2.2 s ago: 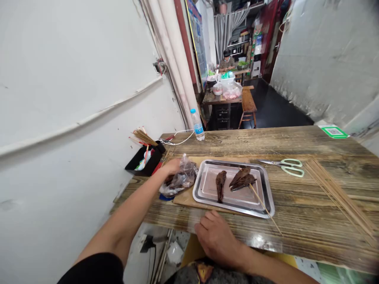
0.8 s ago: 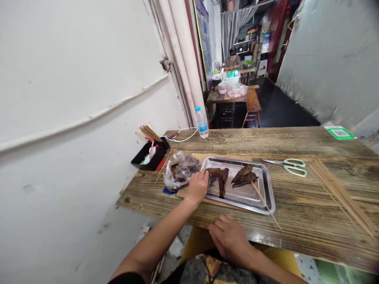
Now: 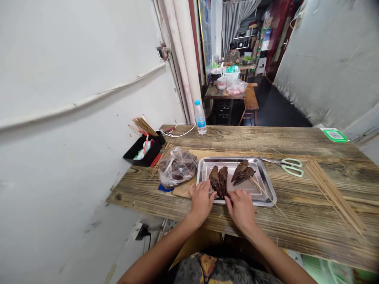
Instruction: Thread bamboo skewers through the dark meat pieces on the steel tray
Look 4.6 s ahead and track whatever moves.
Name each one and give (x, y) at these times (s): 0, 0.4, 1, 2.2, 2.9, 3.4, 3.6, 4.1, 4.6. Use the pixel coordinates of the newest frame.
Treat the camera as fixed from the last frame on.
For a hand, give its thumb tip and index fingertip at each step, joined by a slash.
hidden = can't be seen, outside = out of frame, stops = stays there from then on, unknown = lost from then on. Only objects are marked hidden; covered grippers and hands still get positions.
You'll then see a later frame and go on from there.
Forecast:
left hand: (215, 191)/(213, 181) (213, 190)/(212, 179) (211, 190)/(211, 178) (211, 191)/(212, 178) (209, 192)/(209, 180) (204, 196)/(205, 184) unknown
right hand: (228, 196)/(228, 195) (227, 193)/(226, 193) (227, 195)/(226, 195) (227, 196)/(226, 195) (241, 202)/(240, 197) (240, 217)/(235, 205) stops

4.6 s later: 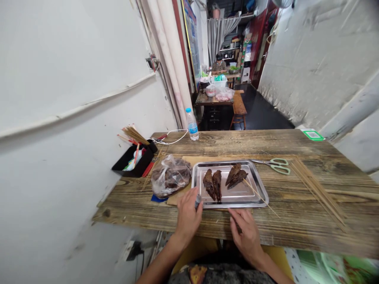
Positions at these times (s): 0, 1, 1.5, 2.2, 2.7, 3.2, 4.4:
dark meat piece: (209, 183) (206, 171) (205, 171) (201, 176) (202, 175) (203, 175) (207, 176)
dark meat piece: (217, 184) (213, 176) (216, 180) (221, 182) (216, 179) (216, 178) (218, 184)
single bamboo skewer: hidden hidden (255, 192) (238, 191) (237, 191) (238, 199) (261, 198)
left hand: (199, 201)/(198, 189) (211, 186)/(213, 173) (216, 186)/(211, 178) (219, 186)/(217, 178) (217, 186)/(213, 176) (216, 184)/(212, 174) (207, 190)/(206, 181)

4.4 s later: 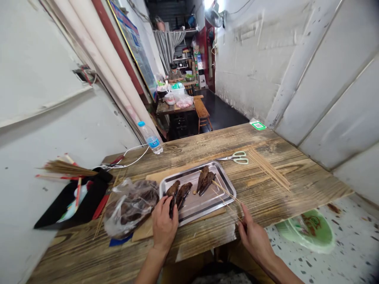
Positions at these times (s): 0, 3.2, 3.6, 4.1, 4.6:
bundle of bamboo skewers: (268, 167) hidden (276, 139) (296, 151) (227, 147)
left hand: (174, 207)/(172, 197) (169, 222)/(162, 208) unknown

